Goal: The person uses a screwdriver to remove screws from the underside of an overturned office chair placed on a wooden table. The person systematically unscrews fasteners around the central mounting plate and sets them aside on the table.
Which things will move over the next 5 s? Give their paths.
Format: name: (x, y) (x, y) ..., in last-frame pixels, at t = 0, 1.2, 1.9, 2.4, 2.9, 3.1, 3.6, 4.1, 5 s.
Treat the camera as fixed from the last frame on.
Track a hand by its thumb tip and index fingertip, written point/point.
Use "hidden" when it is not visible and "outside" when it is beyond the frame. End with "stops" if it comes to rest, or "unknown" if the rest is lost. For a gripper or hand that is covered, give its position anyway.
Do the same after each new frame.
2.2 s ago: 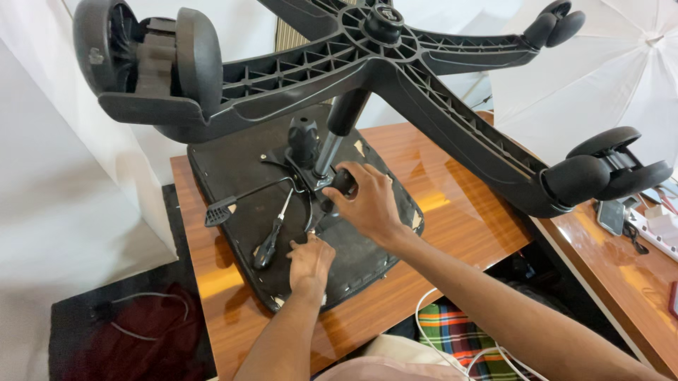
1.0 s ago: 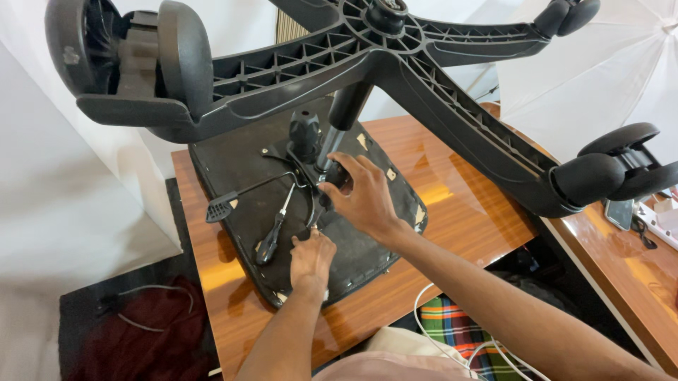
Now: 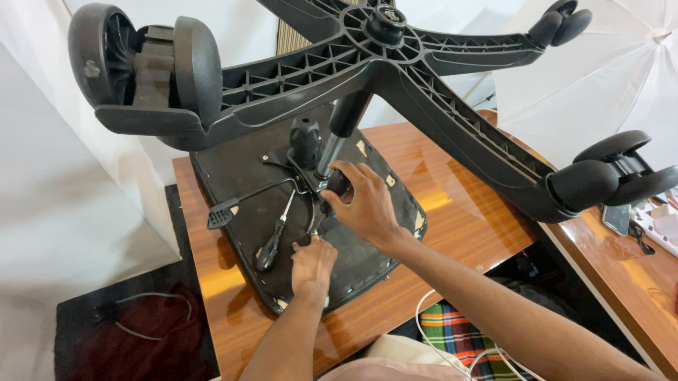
black-handled screwdriver: (328, 198) (338, 201) stops
right hand: (323, 194)/(332, 165) (343, 193)/(349, 181) (347, 196)/(348, 186) (338, 195)/(347, 186) (348, 204)/(343, 189) (351, 207)/(341, 196) (349, 202)/(346, 188) (345, 189)/(359, 189) (343, 209)/(336, 185)

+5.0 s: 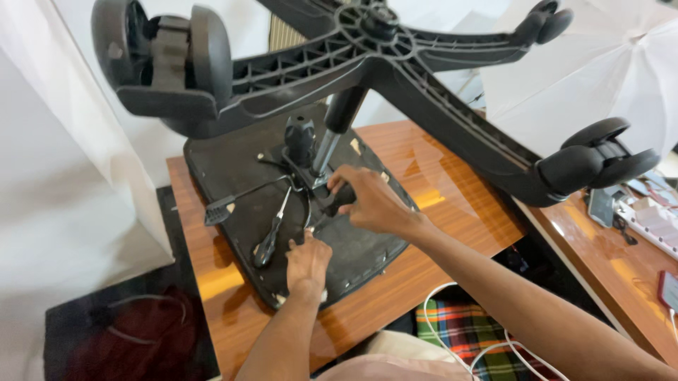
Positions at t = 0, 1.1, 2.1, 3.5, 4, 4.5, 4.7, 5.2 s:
right hand: (339, 209)/(332, 185) (353, 190)/(360, 163) (338, 193)/(350, 165) (333, 205)/(324, 178) (342, 192)/(330, 171) (338, 187)/(326, 171) (326, 187)/(324, 171) (328, 186)/(325, 171)

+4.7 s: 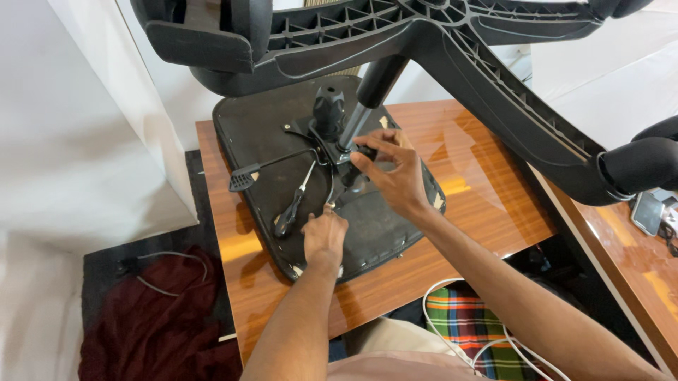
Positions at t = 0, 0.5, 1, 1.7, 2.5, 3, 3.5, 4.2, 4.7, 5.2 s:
left hand: (326, 230)/(329, 220) (325, 230)/(329, 223) (327, 225)/(330, 206) (327, 227)/(330, 209) (328, 224)/(329, 213) stops
right hand: (356, 158)/(356, 141) (358, 157)/(357, 141) (360, 159)/(357, 140) (364, 162)/(365, 137) (369, 162)/(377, 138) (358, 168)/(345, 146) (364, 160)/(355, 138) (363, 162)/(358, 149) (361, 158)/(358, 144) (360, 154)/(358, 138)

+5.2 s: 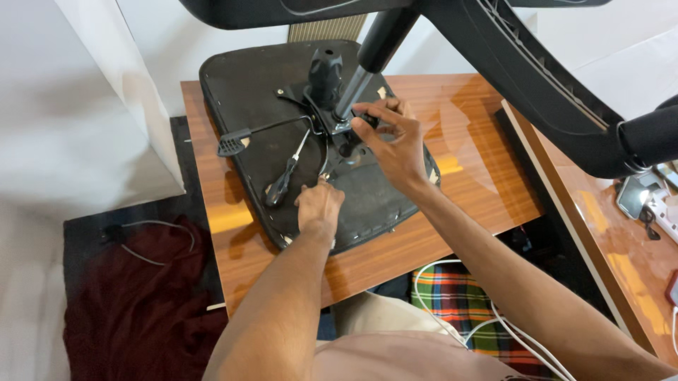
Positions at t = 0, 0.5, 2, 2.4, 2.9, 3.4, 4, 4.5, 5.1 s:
black-handled screwdriver: (349, 145) (350, 143) (355, 145) (349, 145) (373, 139) (462, 168) (453, 212) (433, 260) (437, 167)
black office chair: (357, 84) (357, 84) (357, 84) (357, 84) (357, 84) (357, 84) (349, 96) (374, 77) (360, 84)
left hand: (319, 203)/(323, 194) (323, 200)/(327, 195) (322, 197)/(326, 177) (325, 195)/(327, 184) (327, 201)/(329, 188) (331, 235)/(310, 190) (310, 248)/(248, 248) (255, 156)/(211, 138) (476, 60)/(424, 10)
right hand: (356, 124)/(356, 108) (361, 126)/(362, 108) (366, 133)/(372, 105) (352, 136)/(357, 108) (380, 132)/(389, 101) (434, 164)/(448, 156) (419, 191)/(432, 196) (386, 226)/(408, 240) (439, 152)/(431, 150)

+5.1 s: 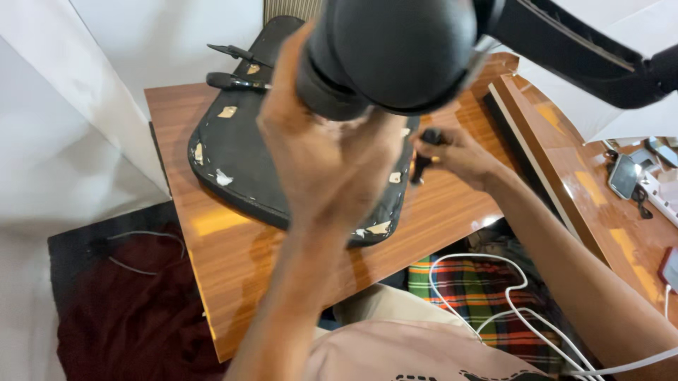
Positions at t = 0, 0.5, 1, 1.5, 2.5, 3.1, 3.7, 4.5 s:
black-handled screwdriver: (422, 162) (394, 143) (387, 143) (381, 141) (378, 133) (369, 139) (363, 139) (371, 134)
black office chair: (328, 85) (343, 74) stops
left hand: (423, 55)/(366, 6) (348, 197)/(340, 172) (340, 198)/(343, 178) (337, 194)/(345, 175) (336, 219)/(346, 169) (332, 194)/(341, 174) (334, 195)/(339, 175) (330, 206)/(332, 182)
right hand: (422, 146)/(414, 145) (404, 129)/(413, 119) (392, 127)/(408, 127) (375, 125)/(400, 127) (384, 128)/(380, 113) (376, 127)/(371, 111) (373, 135)/(366, 121) (380, 125)/(375, 100)

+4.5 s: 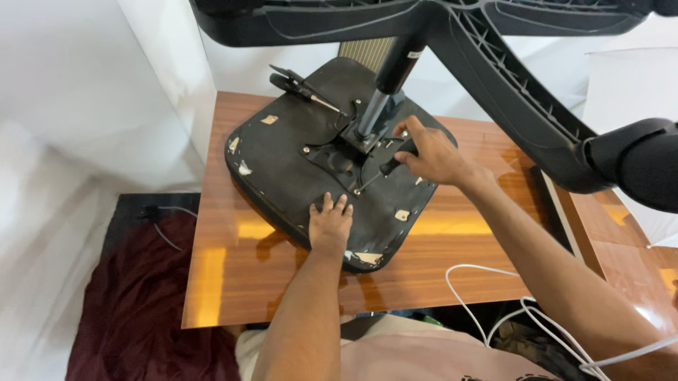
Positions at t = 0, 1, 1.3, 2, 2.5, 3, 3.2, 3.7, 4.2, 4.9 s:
black-handled screwdriver: (391, 165) (381, 166) (382, 161) stops
left hand: (341, 226)/(350, 204) (345, 216)/(348, 211) (350, 208)/(358, 188) stops
right hand: (401, 157)/(401, 134) (395, 150)/(395, 140) (403, 151)/(399, 131) (395, 151)/(401, 131) (389, 150)/(391, 133) (389, 152)/(390, 136) (403, 152)/(397, 127) (410, 149)/(403, 135) (401, 143)/(392, 130) (390, 152)/(393, 135)

